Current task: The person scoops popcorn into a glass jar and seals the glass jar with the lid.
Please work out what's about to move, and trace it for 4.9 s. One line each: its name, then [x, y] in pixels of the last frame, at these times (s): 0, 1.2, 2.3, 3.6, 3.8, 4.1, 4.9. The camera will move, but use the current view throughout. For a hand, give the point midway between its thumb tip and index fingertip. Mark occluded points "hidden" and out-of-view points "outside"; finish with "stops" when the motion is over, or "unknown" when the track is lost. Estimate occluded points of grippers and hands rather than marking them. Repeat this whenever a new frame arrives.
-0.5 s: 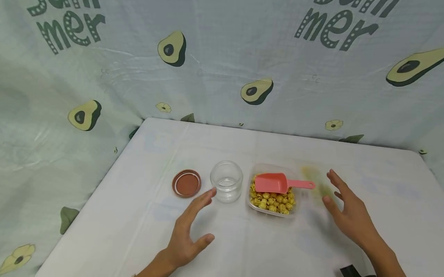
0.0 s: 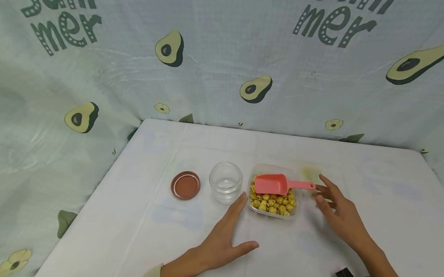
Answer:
pink plastic scoop: [278, 185] [290, 181] [315, 190] [303, 190] [299, 190] stops
clear plastic popcorn tub: [273, 195] [285, 195] stops
left hand: [249, 217] [263, 192] [268, 193] stops
right hand: [314, 184] [319, 182] [339, 181] [323, 177] [320, 179] [318, 180] [318, 184]

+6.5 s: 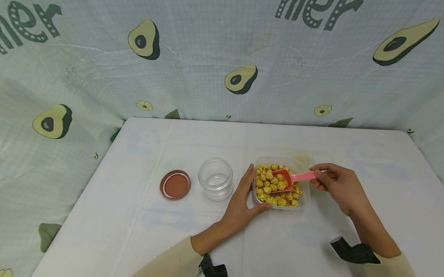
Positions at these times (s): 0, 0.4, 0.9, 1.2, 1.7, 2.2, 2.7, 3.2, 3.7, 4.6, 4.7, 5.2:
pink plastic scoop: [288, 180] [288, 180] [287, 180] [288, 182] [292, 179] [295, 176] [292, 173] [271, 165] [251, 161] [245, 157] stops
right hand: [309, 169] [310, 170] [307, 169] [307, 170] [314, 169] [321, 167] [322, 166] [300, 157] [281, 151] [273, 142] [273, 141] [269, 139]

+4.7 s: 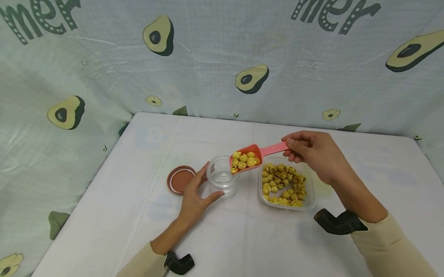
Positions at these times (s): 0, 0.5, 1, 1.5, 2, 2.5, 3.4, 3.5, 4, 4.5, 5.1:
pink plastic scoop: [254, 156] [253, 155] [252, 154] [253, 157] [265, 161] [296, 159] [313, 168] [314, 165] [308, 165] [298, 169] [297, 169]
left hand: [213, 177] [214, 178] [213, 178] [213, 177] [212, 177] [210, 185] [269, 191] [265, 188] stops
right hand: [282, 142] [279, 139] [277, 136] [282, 144] [298, 153] [330, 153] [339, 155] [338, 154] [327, 156] [323, 155] [322, 156]

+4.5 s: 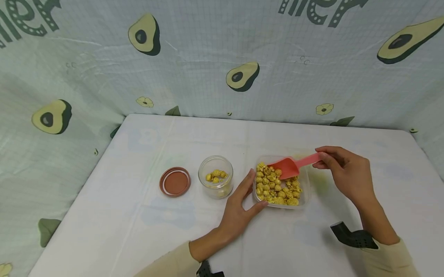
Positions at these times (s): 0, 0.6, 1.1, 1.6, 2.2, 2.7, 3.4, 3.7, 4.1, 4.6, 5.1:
pink plastic scoop: [291, 167] [290, 168] [292, 171] [291, 173] [291, 177] [287, 182] [285, 188] [286, 188] [291, 184] [290, 186] [286, 188]
right hand: [315, 153] [315, 153] [314, 154] [313, 155] [310, 159] [305, 166] [307, 178] [308, 178] [316, 175] [315, 175] [308, 177]

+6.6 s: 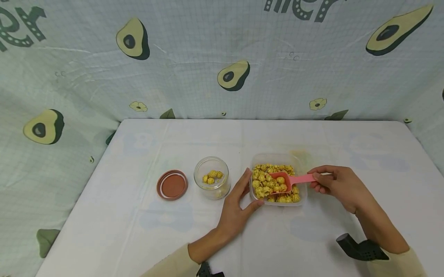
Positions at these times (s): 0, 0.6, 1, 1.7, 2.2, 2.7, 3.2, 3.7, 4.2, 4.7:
pink plastic scoop: [286, 182] [291, 176] [290, 172] [268, 161] [249, 157] [241, 154] [237, 154] [231, 153] [228, 154] [232, 156]
left hand: [253, 186] [254, 186] [252, 187] [211, 202] [200, 182] stops
right hand: [308, 173] [315, 168] [316, 165] [297, 152] [278, 146] [268, 140] [260, 135] [250, 132] [243, 132] [256, 139]

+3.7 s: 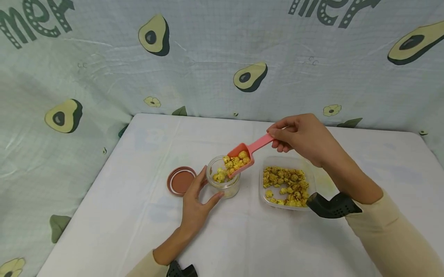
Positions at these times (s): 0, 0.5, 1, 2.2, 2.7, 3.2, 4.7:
pink plastic scoop: [246, 154] [244, 154] [247, 157] [302, 160] [308, 163] [304, 167] [301, 186]
left hand: [212, 180] [212, 180] [211, 180] [248, 202] [266, 192] stops
right hand: [266, 134] [260, 133] [273, 141] [335, 152] [330, 156] [320, 164] [317, 167]

